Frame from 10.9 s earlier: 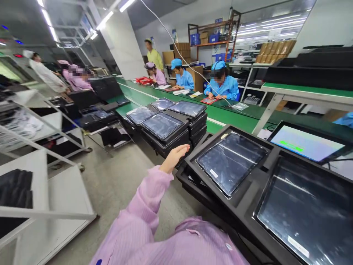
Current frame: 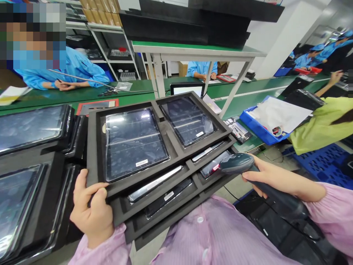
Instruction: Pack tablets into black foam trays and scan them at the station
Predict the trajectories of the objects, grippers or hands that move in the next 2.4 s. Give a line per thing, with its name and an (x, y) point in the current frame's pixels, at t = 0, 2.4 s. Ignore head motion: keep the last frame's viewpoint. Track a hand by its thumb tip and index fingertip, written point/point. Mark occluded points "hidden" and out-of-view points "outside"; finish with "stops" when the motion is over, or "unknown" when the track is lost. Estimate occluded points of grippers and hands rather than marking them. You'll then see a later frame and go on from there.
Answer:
dark handheld barcode scanner: (259, 183) (224, 137)
left hand: (104, 186)/(108, 188) (110, 174)/(113, 171)
right hand: (238, 177)/(236, 163) (212, 125)/(209, 121)

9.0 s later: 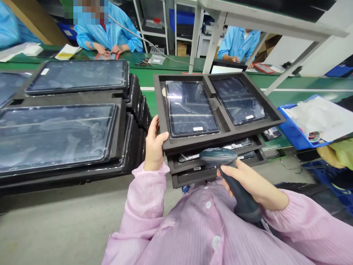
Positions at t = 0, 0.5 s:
dark handheld barcode scanner: (233, 183) (229, 198)
right hand: (218, 165)/(222, 165) (215, 179)/(218, 179)

